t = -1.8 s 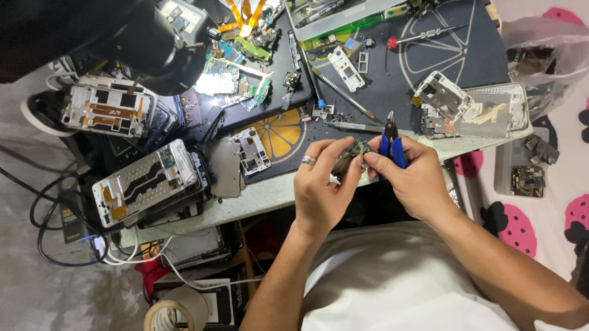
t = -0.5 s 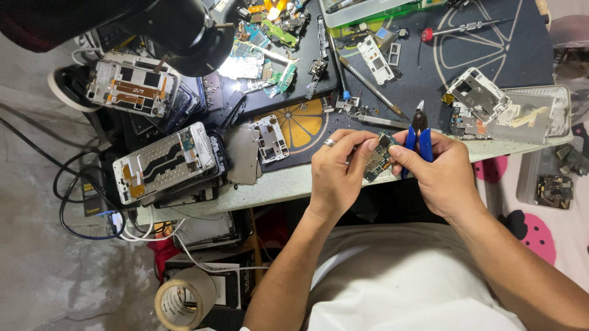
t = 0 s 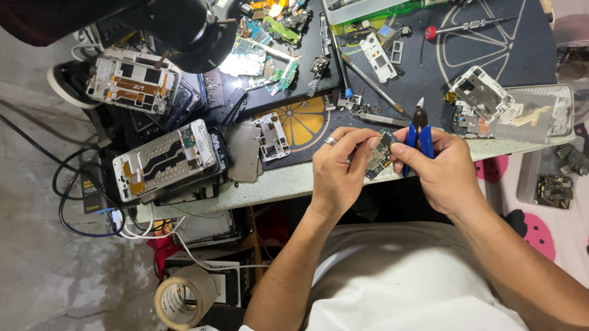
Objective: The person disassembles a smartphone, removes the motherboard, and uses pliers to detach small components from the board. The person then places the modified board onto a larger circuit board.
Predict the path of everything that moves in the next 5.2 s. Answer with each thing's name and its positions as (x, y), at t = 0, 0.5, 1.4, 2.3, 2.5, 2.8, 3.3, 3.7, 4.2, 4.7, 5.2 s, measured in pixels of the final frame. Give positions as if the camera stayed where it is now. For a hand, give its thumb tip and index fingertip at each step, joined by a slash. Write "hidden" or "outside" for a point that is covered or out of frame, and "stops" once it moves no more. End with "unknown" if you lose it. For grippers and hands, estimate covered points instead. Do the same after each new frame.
blue-handled cutting pliers: (420, 131) (420, 132) (422, 133) (415, 138) (415, 139) (416, 142) (410, 159) (410, 158) (415, 124) (378, 125) (385, 114)
small dark phone motherboard: (380, 155) (380, 156) (375, 155) (370, 160) (370, 162) (373, 164) (377, 185) (377, 184) (371, 146) (335, 135) (340, 138)
tiny yellow tape scrap: hidden hidden (349, 131) (371, 114) (376, 110) (399, 86) hidden hidden hidden hidden hidden
left hand: (375, 140)/(375, 134) (376, 143)/(376, 138) (340, 130)/(343, 132) (365, 105)/(364, 101) (370, 107)/(368, 104) (392, 92)/(392, 89) (483, 82)/(479, 83) (481, 72)/(485, 60) (368, 147)/(358, 111) (339, 151)/(324, 118) (349, 156)/(327, 124)
right hand: (396, 148)/(395, 140) (396, 148)/(393, 141) (396, 148)/(396, 140) (392, 153)/(390, 146) (393, 154)/(390, 147) (396, 158)/(394, 150) (396, 176)/(390, 165) (397, 174)/(391, 164) (389, 142)/(387, 134) (362, 136)/(360, 128) (363, 129)/(362, 120)

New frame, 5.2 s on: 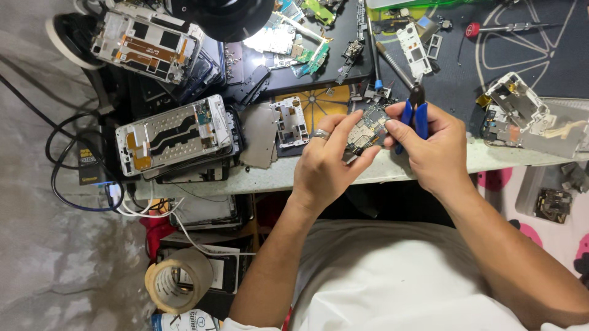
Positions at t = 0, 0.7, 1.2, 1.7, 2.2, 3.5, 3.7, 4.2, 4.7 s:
small dark phone motherboard: (366, 130) (369, 133) (371, 131) (370, 132) (374, 132) (371, 132) (374, 132) (339, 105) (292, 55)
left hand: (375, 149)/(357, 112) (376, 152)/(361, 113) (374, 151)/(362, 111) (379, 155)/(360, 116) (380, 155)/(363, 120) (373, 152)/(365, 115) (367, 146)/(363, 115) (335, 121)/(325, 103) (287, 71)/(287, 63)

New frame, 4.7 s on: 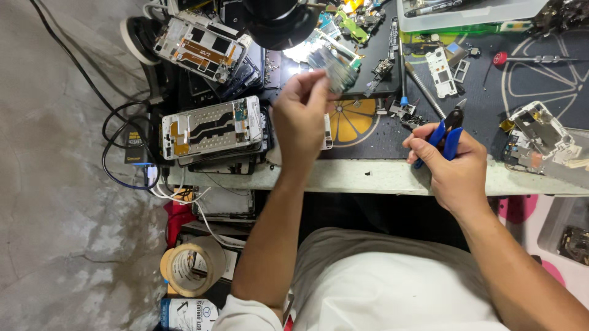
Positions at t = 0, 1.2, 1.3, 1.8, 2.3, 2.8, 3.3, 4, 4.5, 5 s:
blue-handled cutting pliers: (447, 133) (446, 134) (439, 138) (396, 144) (387, 141) (372, 144) stops
left hand: (325, 82)/(325, 75) (396, 143)/(390, 134) (407, 154)/(400, 140) (395, 150)/(387, 150) (400, 166)/(385, 169) (365, 170)/(356, 172) (240, 140)/(226, 140) (319, 164)/(318, 151) (375, 145)/(378, 134) (404, 164)/(402, 158)
right hand: (415, 141)/(416, 135) (415, 143)/(416, 137) (413, 146)/(413, 136) (396, 154)/(404, 123) (390, 158)/(391, 127) (412, 175)/(425, 157) (427, 200)/(436, 189) (405, 199)/(413, 179) (466, 192)/(467, 189) outside

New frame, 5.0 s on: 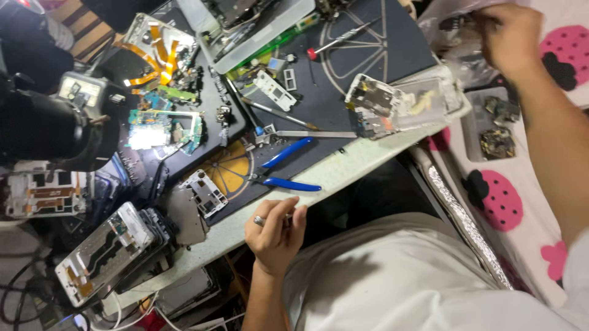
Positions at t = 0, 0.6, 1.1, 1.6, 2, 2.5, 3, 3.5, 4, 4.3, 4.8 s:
teal L-shaped circuit board: hidden hidden hidden (494, 24) (330, 92) (247, 185) (249, 193) stops
left hand: (300, 202)/(294, 199) (303, 212)/(288, 206) (302, 211)/(286, 204) (286, 209)/(275, 203) (267, 216)/(251, 205) (233, 196)/(224, 175) (232, 202)/(231, 182) (226, 199)/(230, 181) (235, 200)/(230, 180) (244, 203)/(233, 184) (237, 205)/(229, 184)
right hand: (488, 21)/(491, 12) (444, 29)/(459, 25) (462, 27)/(460, 27) (482, 54)/(478, 49) (366, 98)/(368, 89) (275, 175)/(265, 168) (271, 186)/(267, 176) (265, 193)/(252, 183) (261, 207)/(242, 184) (252, 212)/(240, 187) (265, 205)/(249, 201)

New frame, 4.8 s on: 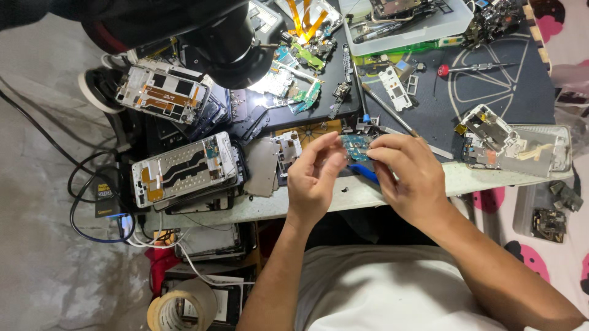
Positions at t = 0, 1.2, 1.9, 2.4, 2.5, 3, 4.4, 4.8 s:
teal L-shaped circuit board: (358, 148) (352, 137) (346, 134) (347, 135) (345, 136) (343, 137) (350, 137) (349, 135)
tiny dark phone component: hidden hidden hidden hidden hidden hidden (368, 56) (291, 33)
left hand: (340, 157)/(338, 136) (345, 157)/(336, 130) (340, 157)/(330, 139) (341, 156)/(333, 143) (340, 156)/(332, 143) (340, 157)/(330, 141) (341, 155)/(331, 128) (341, 153)/(330, 125)
right hand: (373, 163)/(372, 150) (356, 156)/(355, 146) (346, 157)/(347, 145) (345, 156)/(348, 147) (344, 156)/(348, 148) (344, 159)/(345, 150) (368, 62)/(378, 58) (286, 51)/(292, 43)

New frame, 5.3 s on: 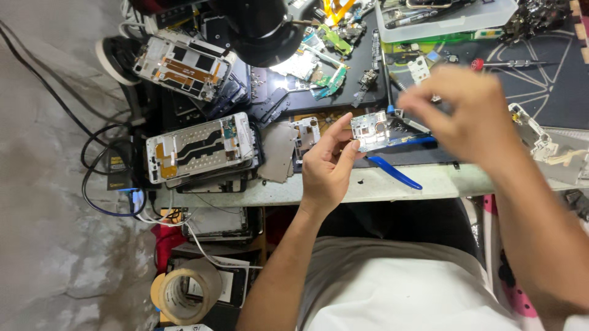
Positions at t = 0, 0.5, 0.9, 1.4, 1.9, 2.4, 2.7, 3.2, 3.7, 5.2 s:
teal L-shaped circuit board: (372, 131) (376, 137) (375, 140) (374, 138) (372, 136) (374, 139) (375, 138) (383, 142) (388, 144) (364, 163)
left hand: (356, 144)/(351, 116) (364, 150)/(359, 117) (368, 154)/(361, 118) (368, 152)/(359, 116) (366, 151)/(358, 115) (364, 153)/(357, 116) (366, 155)/(357, 117) (361, 149)/(359, 140) (366, 154)/(364, 146) (374, 159)/(369, 156)
right hand: (406, 102)/(405, 95) (396, 160)/(400, 142) (401, 151)/(403, 139) (441, 135)/(419, 136) (416, 158)/(412, 147) (403, 168)/(405, 154) (397, 164)/(398, 152) (418, 152)/(406, 148) (414, 152)/(409, 151) (382, 159)/(385, 155)

